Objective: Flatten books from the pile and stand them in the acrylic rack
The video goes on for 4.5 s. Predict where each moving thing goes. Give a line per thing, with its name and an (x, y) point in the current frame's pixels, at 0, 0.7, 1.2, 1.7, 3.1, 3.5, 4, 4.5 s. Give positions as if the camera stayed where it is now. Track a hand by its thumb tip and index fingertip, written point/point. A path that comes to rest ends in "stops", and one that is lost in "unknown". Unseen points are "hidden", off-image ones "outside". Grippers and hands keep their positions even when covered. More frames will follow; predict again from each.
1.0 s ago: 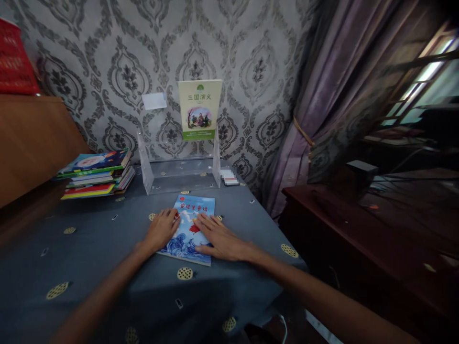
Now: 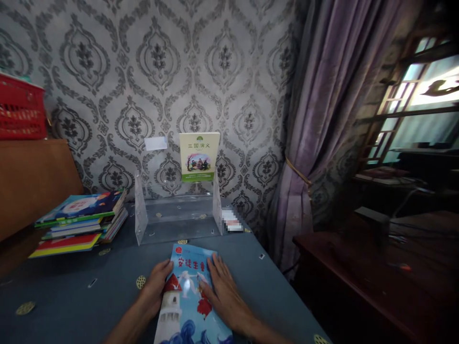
light blue fairy tale book with tower and girl in red: (191, 294) (194, 251) (197, 257) (195, 262) (191, 249) (192, 236) (200, 201) (201, 150)
left hand: (178, 262)/(179, 261) (166, 223)/(171, 229) (177, 247)/(175, 254) (181, 264)/(177, 260) (168, 232)/(175, 239) (174, 221)/(179, 230) (184, 190)/(181, 204) (183, 143)/(180, 153)
right hand: (199, 281)/(206, 259) (210, 235)/(206, 236) (219, 250)/(213, 249) (217, 253)/(210, 250) (211, 240)/(208, 249) (213, 232)/(213, 242) (218, 197)/(222, 206) (220, 151)/(219, 156)

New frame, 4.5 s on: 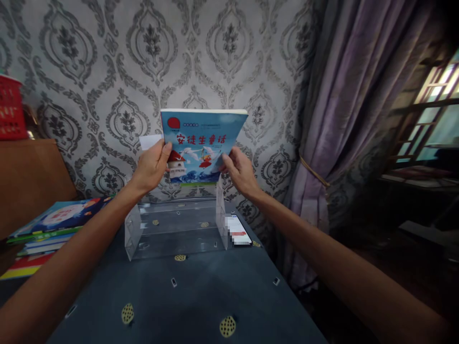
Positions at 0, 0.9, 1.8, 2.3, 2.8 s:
light blue fairy tale book with tower and girl in red: (199, 151) (200, 144) (202, 141) (201, 146) (198, 149)
left hand: (173, 143)/(171, 156) (178, 141)/(179, 151) (182, 133)/(179, 143) (180, 140)/(182, 143) (178, 141)/(177, 151)
right hand: (222, 153)/(222, 158) (222, 145)/(221, 148) (223, 143)/(220, 143) (221, 148)/(219, 150) (216, 149)/(218, 153)

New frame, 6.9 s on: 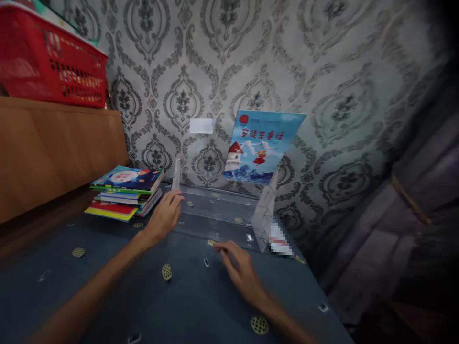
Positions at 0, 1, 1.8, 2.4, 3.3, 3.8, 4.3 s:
dark blue picture book with carp and white circle: (129, 178) (129, 178) (125, 182) (126, 217) (164, 292) (215, 321) (221, 302)
left hand: (178, 203)/(185, 199) (147, 190)/(142, 183) (135, 199)/(139, 193) (133, 243)/(143, 230) outside/(176, 336) outside (175, 287)/(197, 287)
right hand: (222, 248)/(214, 248) (204, 260)/(198, 263) (203, 262)/(198, 265) (181, 258)/(177, 252) (193, 260)/(188, 257) (211, 262)/(206, 252) (263, 283)/(257, 281)

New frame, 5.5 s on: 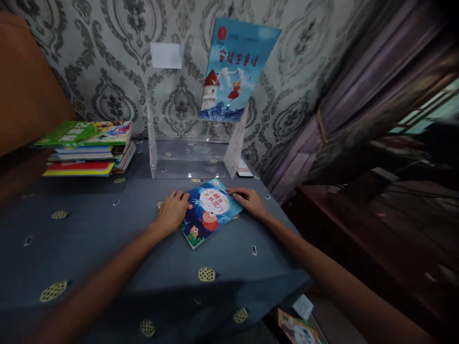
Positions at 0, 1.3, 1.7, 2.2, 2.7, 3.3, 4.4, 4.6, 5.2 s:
dark blue picture book with carp and white circle: (208, 210) (213, 215) (214, 222) (217, 224) (213, 222) (213, 222) (219, 232) (220, 234) (218, 237)
left hand: (188, 202)/(189, 199) (243, 233)/(234, 227) (242, 228)/(233, 225) (240, 229)/(233, 228) (187, 261)/(183, 229) (190, 255)/(190, 239) (189, 258)/(190, 249) (191, 259)/(192, 250) (198, 268)/(197, 256)
right hand: (233, 194)/(227, 195) (238, 198)/(232, 203) (259, 207)/(246, 216) (260, 217)/(247, 222) (247, 231)/(241, 223) (242, 231)/(234, 225) (210, 264)/(202, 254) (210, 263)/(204, 256) (213, 265)/(208, 259)

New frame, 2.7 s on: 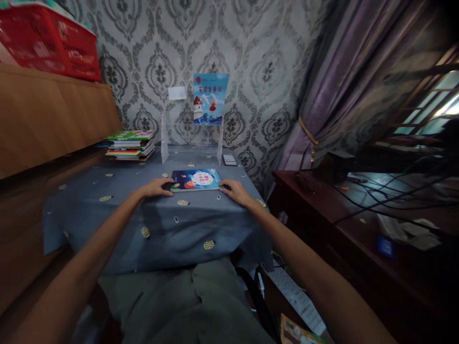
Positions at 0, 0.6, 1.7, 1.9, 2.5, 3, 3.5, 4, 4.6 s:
left hand: (176, 194)/(177, 183) (178, 192)/(181, 189) (175, 186)/(179, 190) (177, 189)/(180, 191) (180, 194)/(182, 193) (184, 191)/(185, 192) (186, 199)/(186, 191) (184, 193)/(186, 194) (185, 204)/(189, 197)
right hand: (221, 189)/(217, 185) (216, 187)/(213, 186) (188, 195)/(185, 192) (187, 193)/(186, 194) (189, 192)/(188, 195) (190, 190)/(190, 193) (191, 191)/(190, 193) (191, 192)/(189, 194) (191, 197)/(187, 197)

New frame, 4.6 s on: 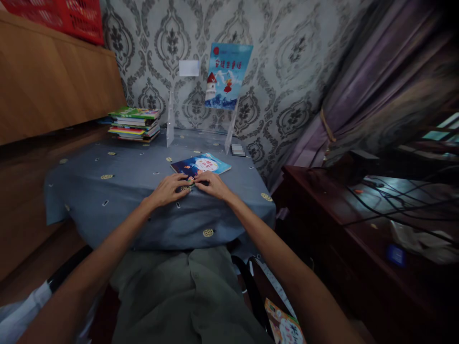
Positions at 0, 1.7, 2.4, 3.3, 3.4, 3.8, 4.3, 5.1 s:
dark blue picture book with carp and white circle: (201, 165) (195, 158) (193, 166) stops
right hand: (195, 184)/(191, 184) (216, 160)/(223, 166) (218, 164)/(218, 173) (219, 172)/(218, 178) (219, 173)/(218, 178) (218, 177)/(216, 176) stops

